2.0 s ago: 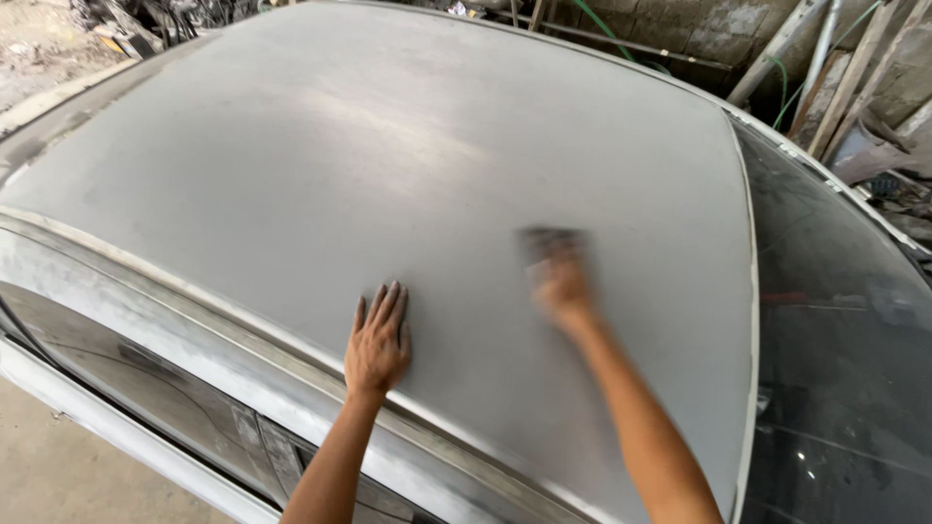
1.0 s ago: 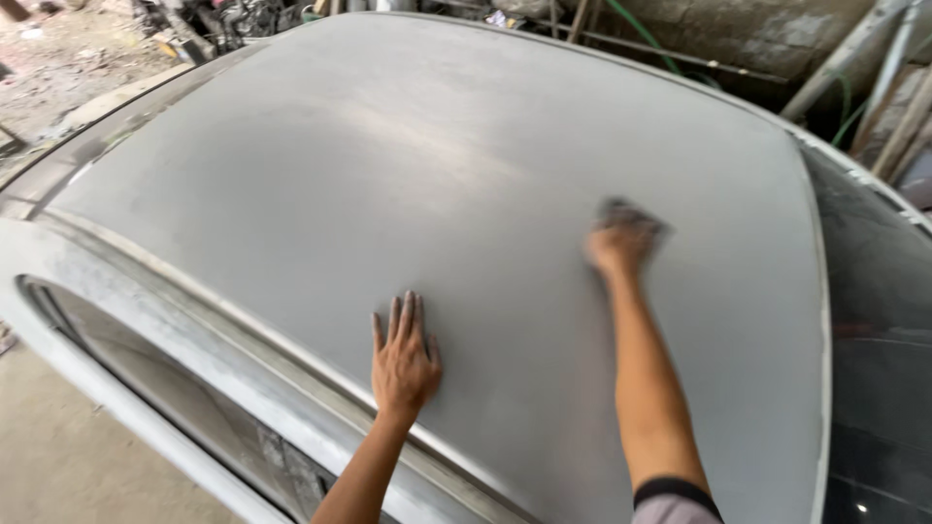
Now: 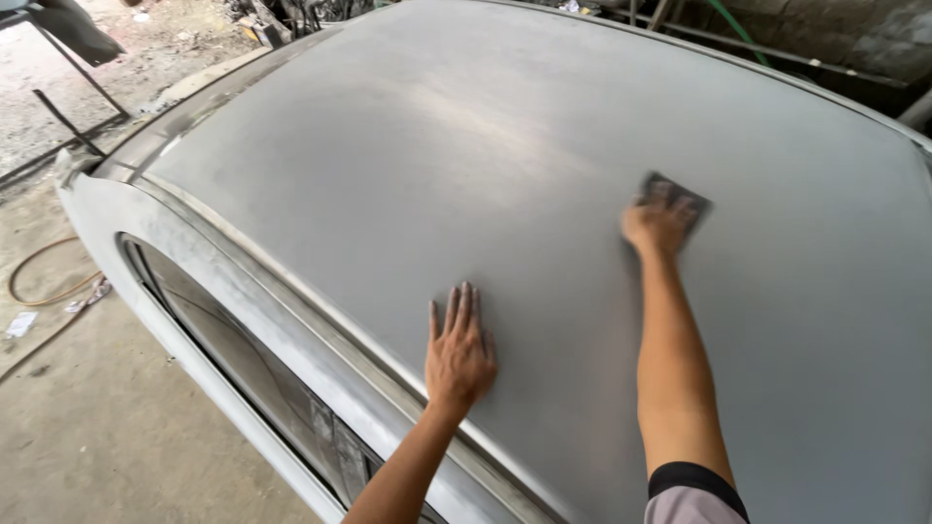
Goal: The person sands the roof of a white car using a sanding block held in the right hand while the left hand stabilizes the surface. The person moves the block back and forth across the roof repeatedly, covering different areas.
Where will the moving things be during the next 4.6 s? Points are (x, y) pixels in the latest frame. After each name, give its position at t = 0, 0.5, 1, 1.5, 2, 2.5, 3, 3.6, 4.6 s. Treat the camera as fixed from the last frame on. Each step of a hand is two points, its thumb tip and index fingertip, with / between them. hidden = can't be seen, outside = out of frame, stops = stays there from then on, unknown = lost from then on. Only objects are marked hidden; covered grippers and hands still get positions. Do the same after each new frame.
dark square sanding pad: (674, 207) (621, 194) (603, 187) (587, 181) (570, 175) (532, 181) (545, 173) (382, 242) (548, 272)
left hand: (488, 330)/(471, 287) (488, 333)/(463, 288) (489, 339)/(463, 294) (494, 343)/(469, 300) (497, 339)/(471, 295) (508, 339)/(482, 293) (510, 345)/(481, 299) (517, 355)/(495, 304) (495, 334)/(482, 293)
right hand: (595, 194)/(616, 174) (571, 191)/(592, 173) (541, 190)/(557, 168) (529, 189)/(545, 166) (522, 183)/(537, 156) (498, 193)/(510, 164) (496, 172)/(515, 149) (369, 252)/(365, 223) (546, 288)/(550, 250)

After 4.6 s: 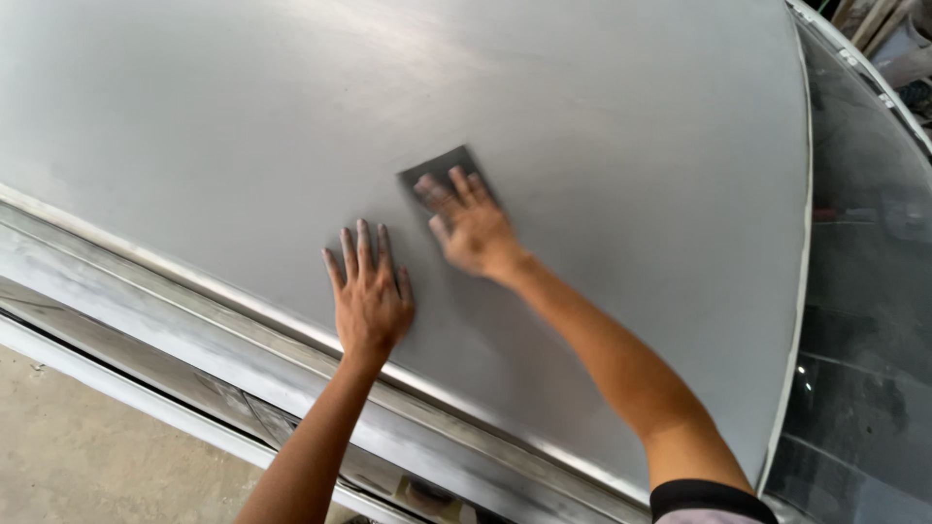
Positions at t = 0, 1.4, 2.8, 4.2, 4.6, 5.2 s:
dark square sanding pad: (449, 189) (532, 248) (597, 239) (757, 194) (730, 188) (518, 201)
right hand: (450, 206)/(446, 164) (532, 290)/(527, 251) (591, 284)/(593, 244) (685, 193)/(712, 157) (666, 208)/(700, 174) (503, 234)/(512, 183)

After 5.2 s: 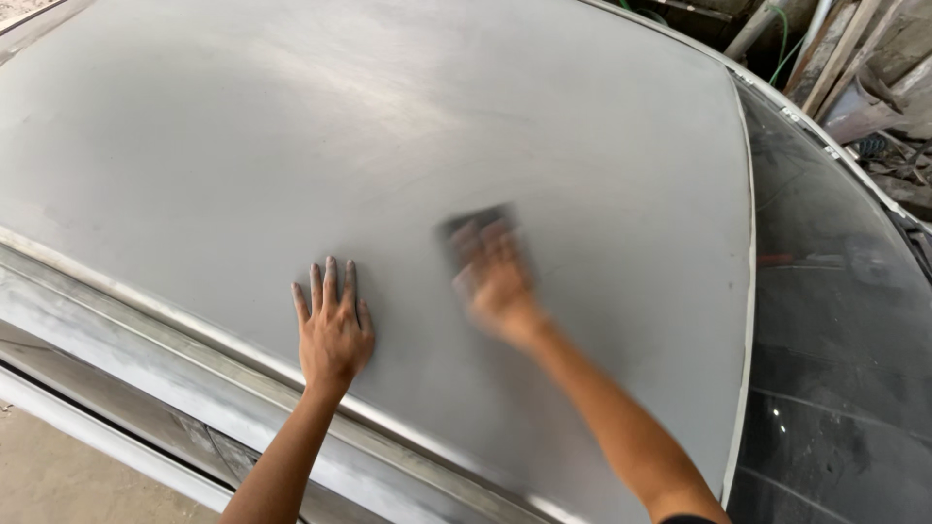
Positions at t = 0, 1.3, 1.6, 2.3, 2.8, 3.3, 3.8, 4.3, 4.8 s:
dark square sanding pad: (482, 245) (571, 202) (508, 200) (514, 243) (481, 344) (462, 346) (459, 371) (226, 267) (204, 254)
left hand: (359, 303)/(346, 264) (359, 305)/(347, 260) (364, 305)/(355, 260) (327, 286)/(328, 249) (337, 286)/(343, 236) (463, 383)/(504, 336) (494, 432)/(511, 380) (318, 276)/(311, 232) (302, 249)/(289, 206)
right hand: (470, 275)/(476, 229) (535, 214)/(554, 186) (485, 222)/(498, 191) (487, 263)/(502, 226) (468, 375)/(465, 347) (485, 400)/(486, 369) (523, 382)/(538, 353) (536, 396)/(547, 362) (542, 405)/(551, 370)

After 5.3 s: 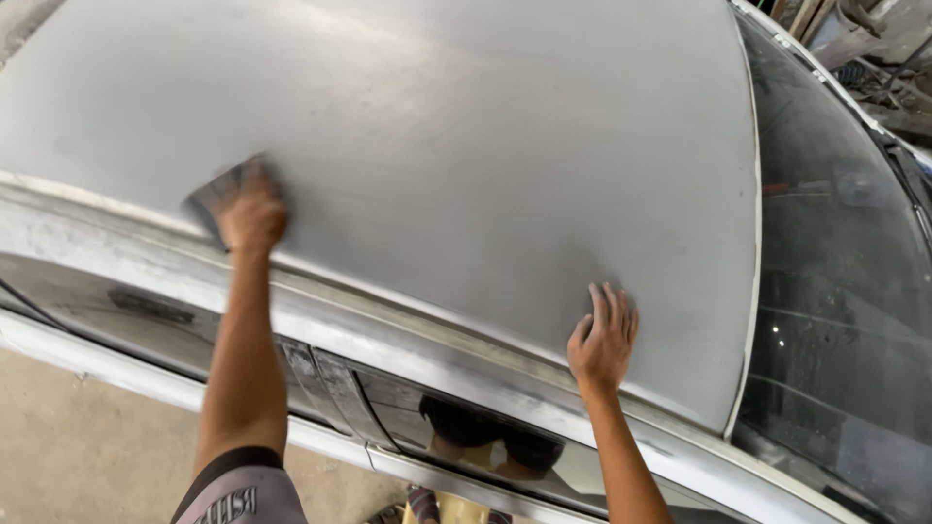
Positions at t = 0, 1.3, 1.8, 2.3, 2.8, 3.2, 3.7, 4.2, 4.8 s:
dark square sanding pad: (236, 201) (531, 227) (504, 217) (492, 195) (507, 181) (494, 201) (516, 186) (512, 175) (460, 114)
left hand: (312, 190)/(298, 141) (527, 254)/(556, 215) (511, 248)/(534, 208) (496, 223)/(518, 191) (517, 212)/(543, 180) (489, 218)/(508, 187) (494, 178)/(512, 152) (515, 207)/(540, 182) (473, 128)/(496, 98)
right hand: (589, 317)/(594, 286) (569, 314)/(594, 279) (567, 246)/(584, 218) (570, 258)/(589, 226) (572, 261)/(590, 226) (569, 263)/(587, 228) (571, 264)/(591, 228) (573, 265)/(591, 226) (579, 270)/(594, 229)

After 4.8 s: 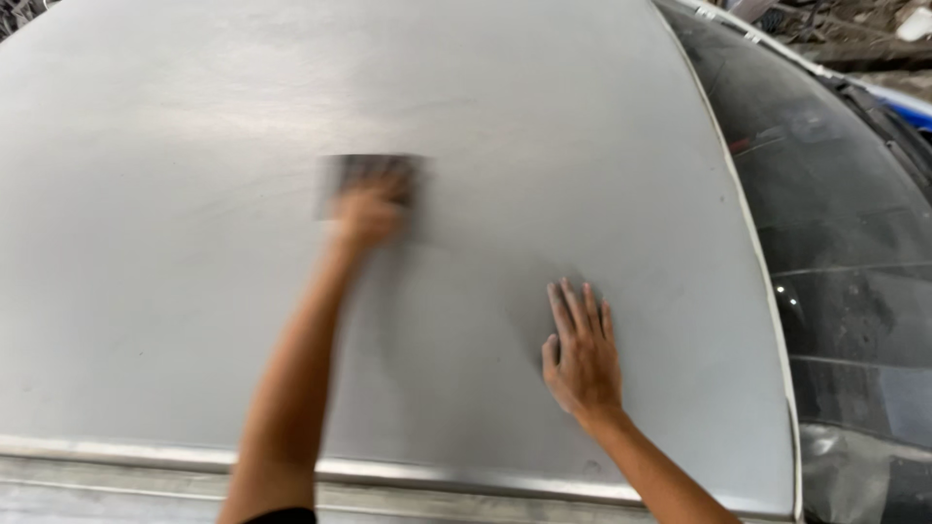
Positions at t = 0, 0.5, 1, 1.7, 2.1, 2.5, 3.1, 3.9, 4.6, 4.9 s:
dark square sanding pad: (373, 188) (370, 174) (320, 162) (387, 324) (377, 363) (351, 375) (700, 367) (582, 309) (640, 400) (534, 420)
left hand: (392, 200)/(410, 160) (392, 192)/(407, 152) (363, 157)/(357, 123) (402, 322)/(407, 281) (392, 357)/(371, 319) (286, 411)/(257, 345) (324, 402)/(314, 367) (334, 398)/(340, 368) (435, 397)/(420, 364) (439, 393)/(416, 364)
right hand: (555, 337)/(559, 286) (551, 334)/(559, 286) (545, 334)/(558, 286) (539, 307)/(552, 267) (439, 388)/(396, 343) (356, 391)/(316, 345) (649, 337)/(675, 278) (566, 343)/(562, 302) (593, 424)/(600, 378) (539, 449)/(533, 403)

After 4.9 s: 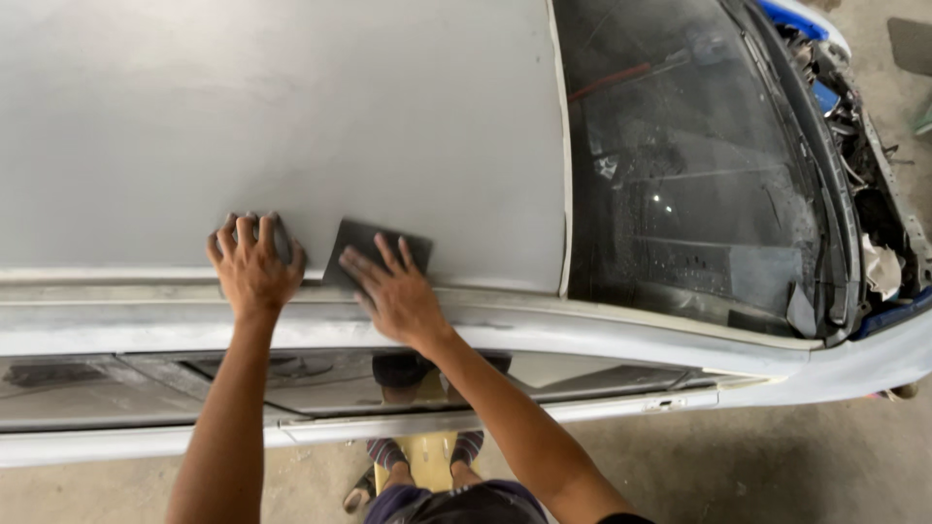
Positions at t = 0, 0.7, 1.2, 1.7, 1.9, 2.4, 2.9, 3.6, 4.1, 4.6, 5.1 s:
dark square sanding pad: (379, 259) (522, 219) (503, 194) (404, 222) (509, 188) (523, 150) (465, 149) (483, 146) (511, 105) (523, 80) (526, 76)
left hand: (293, 241)/(270, 218) (262, 229)/(256, 200) (259, 231)/(251, 202) (249, 232)/(252, 205) (254, 238)/(255, 206) (254, 243)/(250, 209) (252, 237)/(250, 206) (254, 241)/(252, 207) stops
right hand: (384, 282)/(376, 245) (478, 245)/(477, 208) (469, 233)/(463, 193) (399, 256)/(387, 218) (468, 221)/(462, 187) (482, 178)/(484, 145) (440, 180)/(439, 143) (454, 171)/(457, 135) (473, 129)/(481, 112) (471, 96)/(486, 72) (481, 73)/(510, 54)

